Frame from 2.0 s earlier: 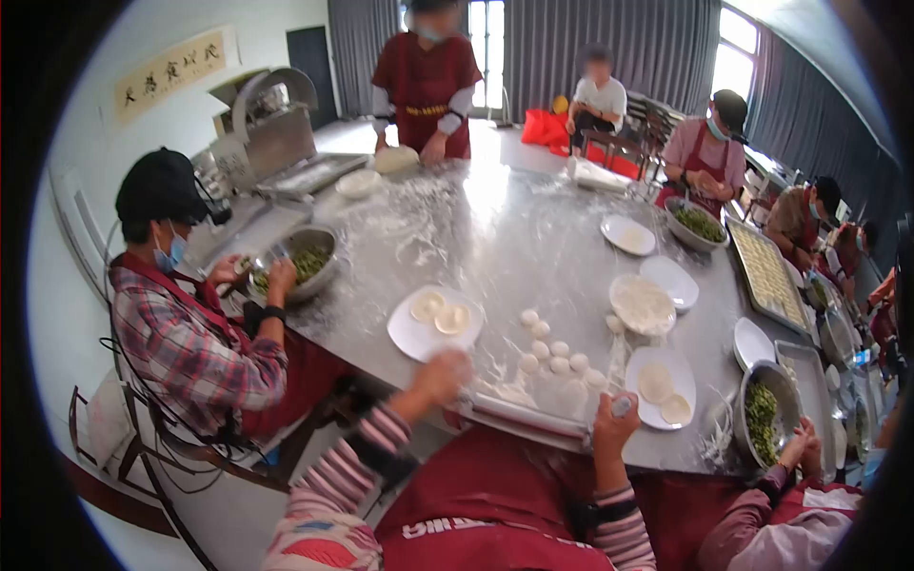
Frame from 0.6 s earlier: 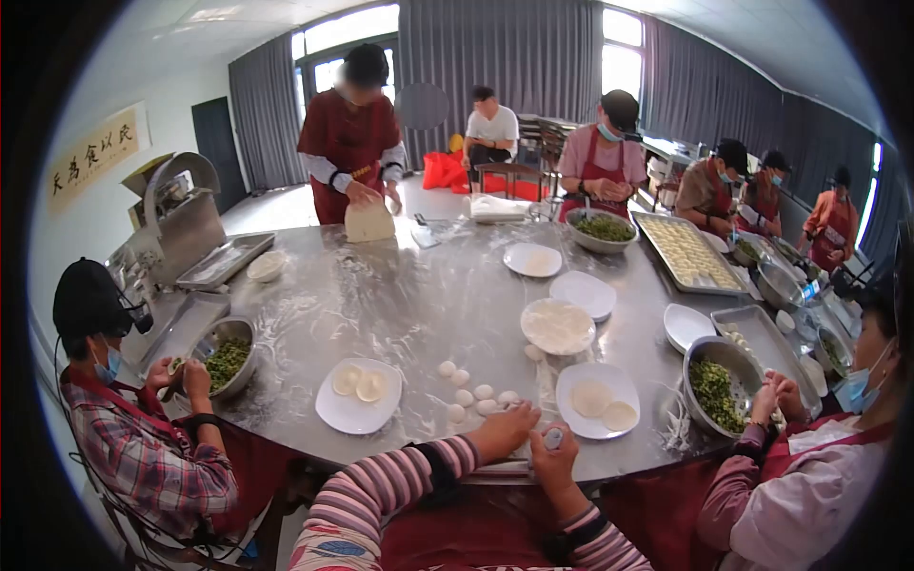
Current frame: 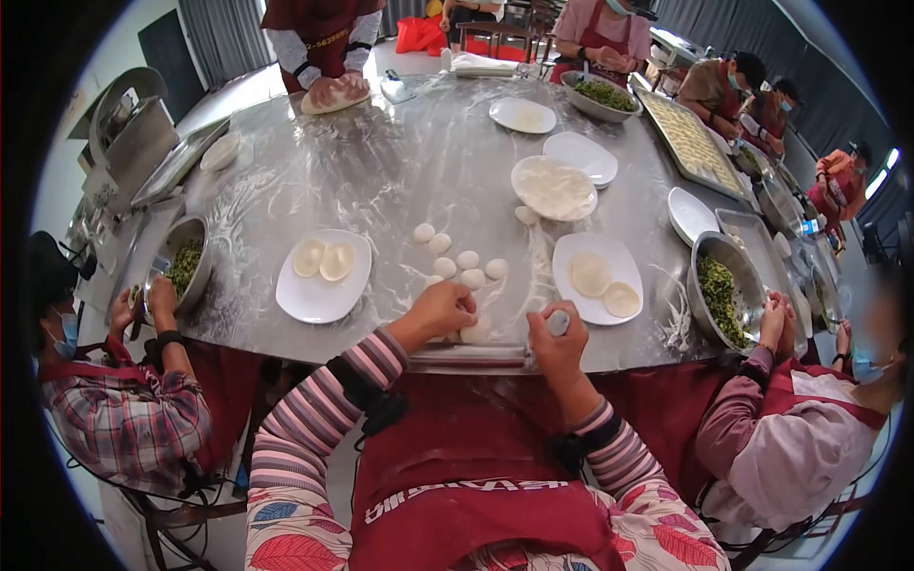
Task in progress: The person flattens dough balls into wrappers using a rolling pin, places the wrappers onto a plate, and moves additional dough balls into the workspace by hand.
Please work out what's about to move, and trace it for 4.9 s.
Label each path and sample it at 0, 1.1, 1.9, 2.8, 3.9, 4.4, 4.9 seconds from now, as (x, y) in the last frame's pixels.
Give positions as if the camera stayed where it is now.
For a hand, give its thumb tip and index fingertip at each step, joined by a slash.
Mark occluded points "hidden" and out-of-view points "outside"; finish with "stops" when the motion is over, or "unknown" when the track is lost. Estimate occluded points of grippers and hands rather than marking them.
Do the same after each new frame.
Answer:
metal rolling pin with handle: (478, 357) (471, 320) (474, 317) (474, 316) (469, 353) (467, 344) (466, 327)
white dough piece: (476, 328) (477, 304) (484, 298) (489, 294) (475, 318) (474, 321) (476, 310)
left hand: (473, 320)/(468, 313) (476, 302)/(470, 297) (476, 297)/(470, 294) (484, 299)/(476, 297) (470, 306)/(461, 299) (464, 309)/(461, 306) (466, 301)/(461, 299)
right hand: (529, 316)/(545, 315) (514, 258)/(528, 258) (512, 261)/(528, 253) (512, 253)/(530, 247) (521, 311)/(538, 311) (522, 288)/(541, 283) (517, 262)/(532, 259)

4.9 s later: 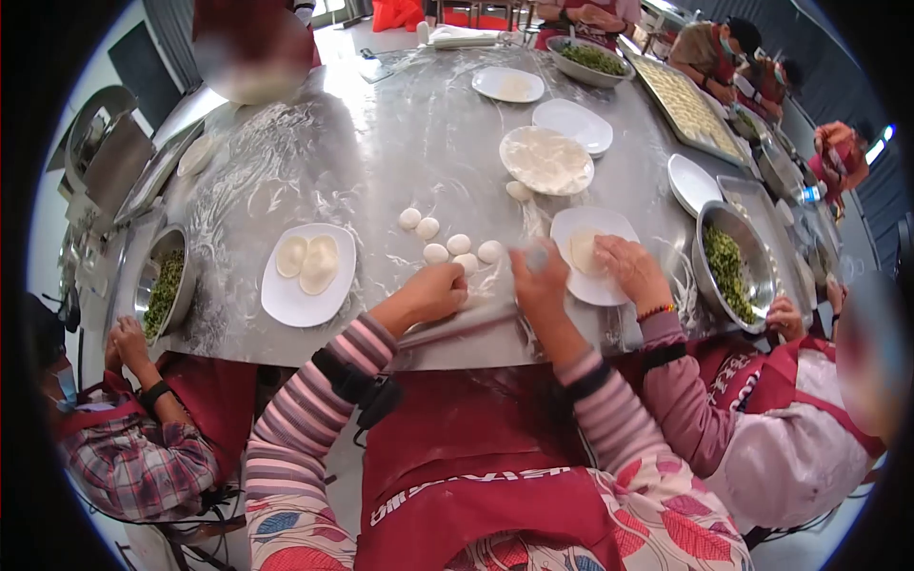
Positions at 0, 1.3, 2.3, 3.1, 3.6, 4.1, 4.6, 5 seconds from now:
metal rolling pin with handle: (464, 324) (472, 321) (453, 351) (487, 353) (471, 317) (475, 319) (471, 318) (470, 329)
white dough piece: (474, 303) (480, 295) (329, 266) (313, 269) stops
white dough piece: (490, 251) (490, 251) (490, 251) (502, 269) (474, 296) (476, 296) (478, 296) (481, 307)
left hand: (462, 294)/(457, 292) (472, 296)/(468, 292) (314, 268)/(305, 254) (498, 276)/(497, 265) (471, 296)/(467, 294) (473, 296)/(465, 294) (472, 297)/(469, 294) (468, 308)/(466, 303)
right hand: (515, 250)/(531, 246) (510, 251)/(529, 245) (530, 296)/(546, 297) (532, 300)/(551, 302) (508, 243)/(525, 244) (514, 250)/(530, 249) (509, 248)/(525, 244) (518, 264)/(536, 259)

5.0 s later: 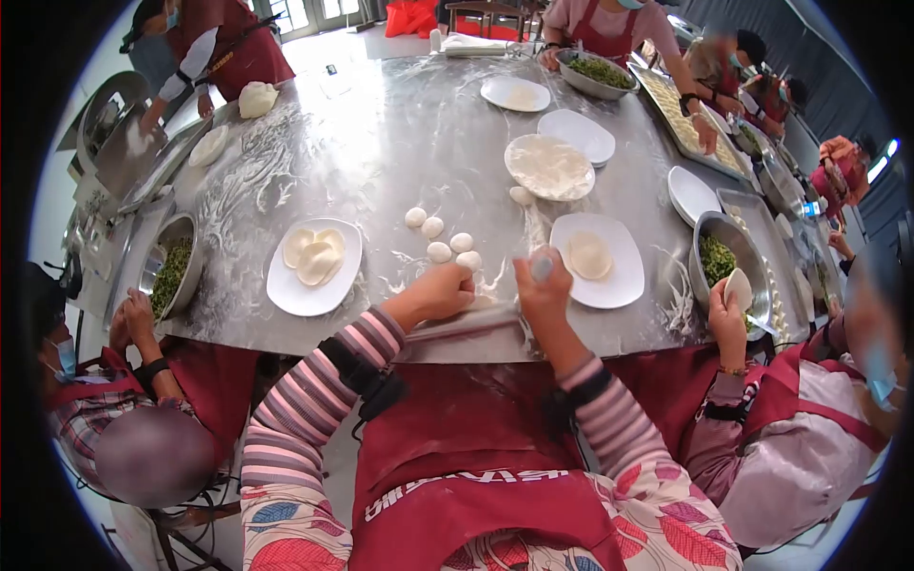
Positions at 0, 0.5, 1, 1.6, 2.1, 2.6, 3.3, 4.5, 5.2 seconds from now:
metal rolling pin with handle: (468, 323) (468, 307) (470, 320) (463, 336) (447, 349) (455, 347) (467, 340) (465, 315) (460, 317)
white dough piece: (480, 301) (480, 287) (481, 295) (476, 307) (434, 295) (314, 259) stops
white dough piece: (521, 196) (521, 196) (521, 196) (521, 196) (521, 196) (521, 196) (521, 237) (478, 290) (478, 292)
left hand: (468, 303)/(466, 298) (475, 289)/(470, 283) (472, 286)/(467, 281) (467, 298)/(464, 297) (424, 286)/(419, 278) (419, 219)/(415, 196) (514, 254)/(519, 237) (472, 295)/(468, 292) (478, 291)/(472, 289)
right hand: (517, 261)/(535, 257) (504, 243)/(521, 236) (516, 255)/(533, 252) (518, 283)/(537, 277) (529, 301)/(544, 304) (525, 304)/(546, 302) (525, 302)/(546, 299) (512, 252)/(529, 249) (508, 241)/(521, 249)

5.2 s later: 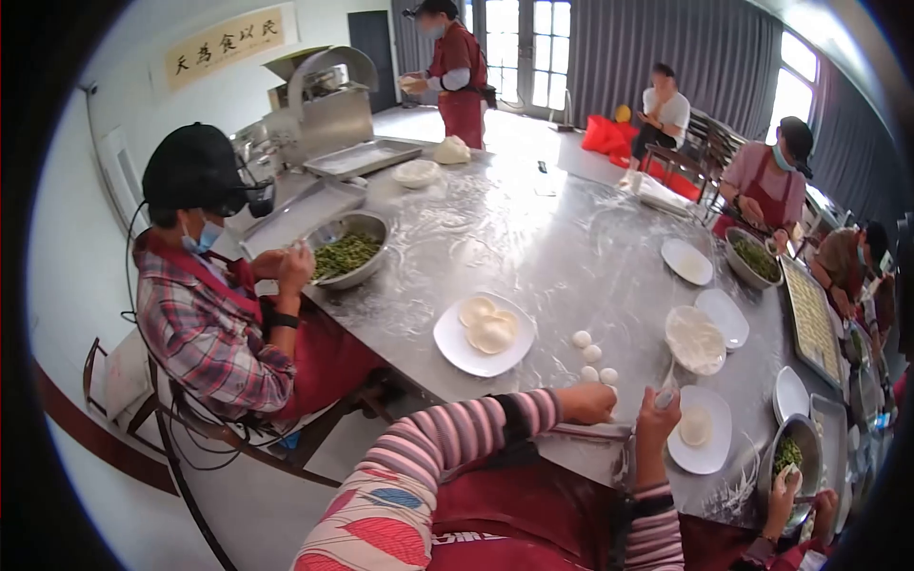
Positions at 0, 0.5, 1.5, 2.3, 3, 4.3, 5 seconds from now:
metal rolling pin with handle: (588, 431) (588, 433) (578, 455) (570, 445) (587, 454) (585, 446) (591, 439)
white dough piece: (608, 418) (607, 419) (596, 433) (495, 336) stops
white dough piece: (608, 392) (608, 392) (608, 392) (608, 392) (618, 391) (601, 429) (598, 427)
left hand: (607, 418)/(603, 414) (601, 415)/(599, 412) (595, 426)/(590, 423) (521, 322)/(519, 312) (606, 404)/(610, 393) (600, 417)/(597, 416) (599, 414)/(597, 410)
right hand: (651, 389)/(658, 399) (652, 396)/(659, 404) (649, 432)/(656, 439) (645, 433)/(654, 439) (648, 433)/(655, 440) (650, 419)/(663, 422) (650, 411)/(663, 414)

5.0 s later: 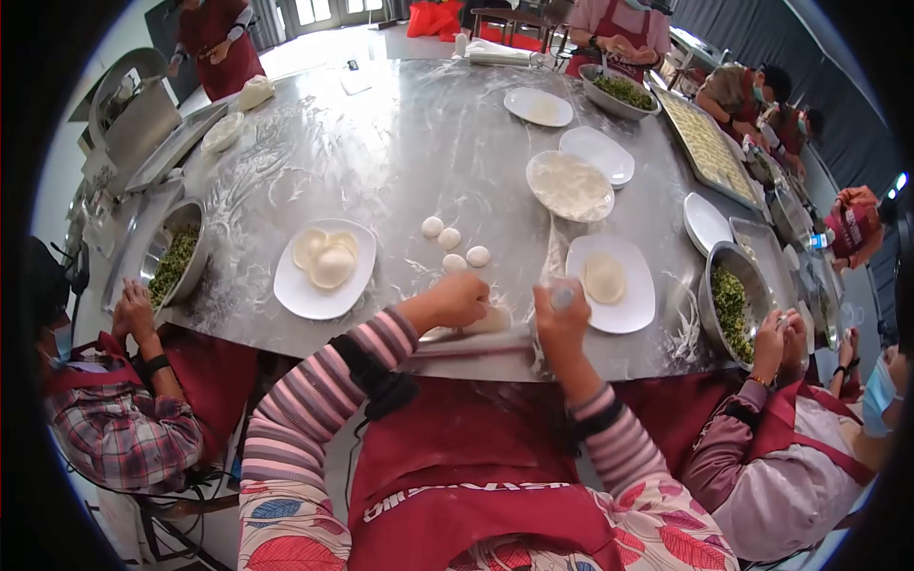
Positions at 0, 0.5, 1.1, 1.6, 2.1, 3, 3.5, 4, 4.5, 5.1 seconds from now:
metal rolling pin with handle: (478, 344) (475, 359) (456, 360) (471, 359) (477, 324) (478, 335) (473, 350) (478, 350) (480, 331) (457, 364)
white dough piece: (488, 320) (490, 328) (391, 272) (332, 266) (332, 266) (332, 266) (332, 266) (332, 266) (332, 266) hidden
white dough piece: (454, 263) (454, 263) (454, 263) (458, 267) (494, 302) (484, 313) (484, 322) (488, 318) (491, 306) (350, 260)
left hand: (480, 308)/(477, 304) (474, 318)/(476, 314) (376, 266)/(371, 260) (457, 263)/(444, 260) (490, 305)/(489, 299) (479, 315)/(476, 307) (477, 312)/(472, 309) (478, 318)/(476, 317) (486, 305)/(478, 305) (335, 232)/(332, 228)
right hand: (536, 288)/(555, 287) (539, 309)/(559, 303) (542, 318)/(558, 320) (541, 318)/(557, 319) (523, 257)/(541, 257) (531, 271)/(550, 269) (536, 292)/(554, 287) (539, 300)/(557, 295) (530, 267)/(549, 263) (548, 320)/(559, 327)

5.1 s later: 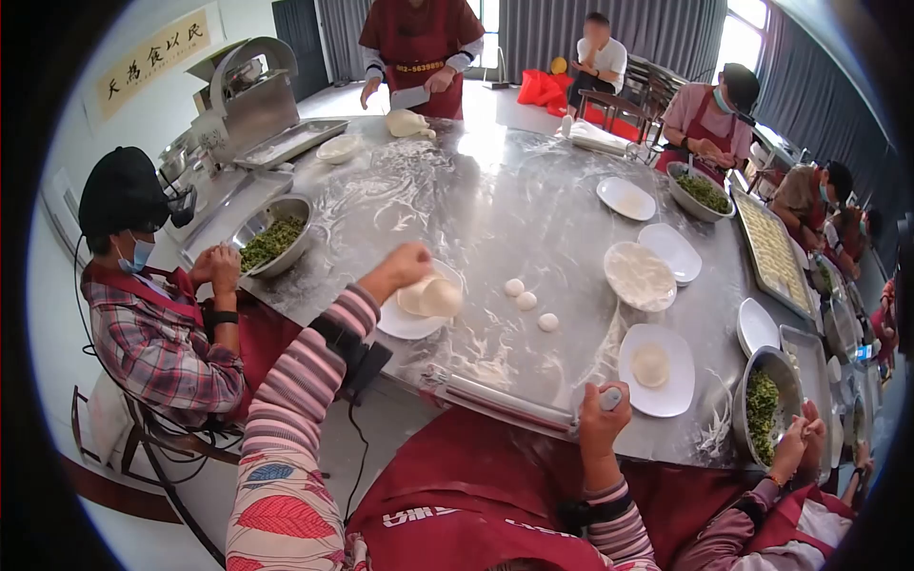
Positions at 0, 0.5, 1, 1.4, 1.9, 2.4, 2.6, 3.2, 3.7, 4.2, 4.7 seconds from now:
metal rolling pin with handle: (507, 404) (536, 412) (526, 401) (544, 393) (534, 396) (536, 381) (528, 401) (530, 384) (534, 381) (531, 398) (529, 408)
white dough piece: (548, 323) (562, 322) (543, 351) (554, 353) (548, 370) (554, 363) (547, 376) (554, 362) (553, 365) (551, 375) (548, 381)
left hand: (433, 268)/(430, 264) (551, 336)/(555, 331) (531, 357)/(528, 346) (551, 349)/(551, 344) (535, 372)/(538, 368) (540, 361)/(541, 360) (533, 366)/(531, 367) (540, 370)/(540, 368) (550, 361)/(547, 359) (543, 370)/(543, 367) (542, 372)/(541, 367)
right hand: (594, 386)/(602, 393) (590, 384)/(598, 391) (593, 368)/(602, 376) (601, 359)/(606, 366) (593, 353)/(598, 363) (594, 331)/(602, 340) (598, 359)/(605, 367) (601, 339)/(606, 349) (591, 332)/(601, 340) (594, 365)/(605, 369) (595, 368)/(607, 376)

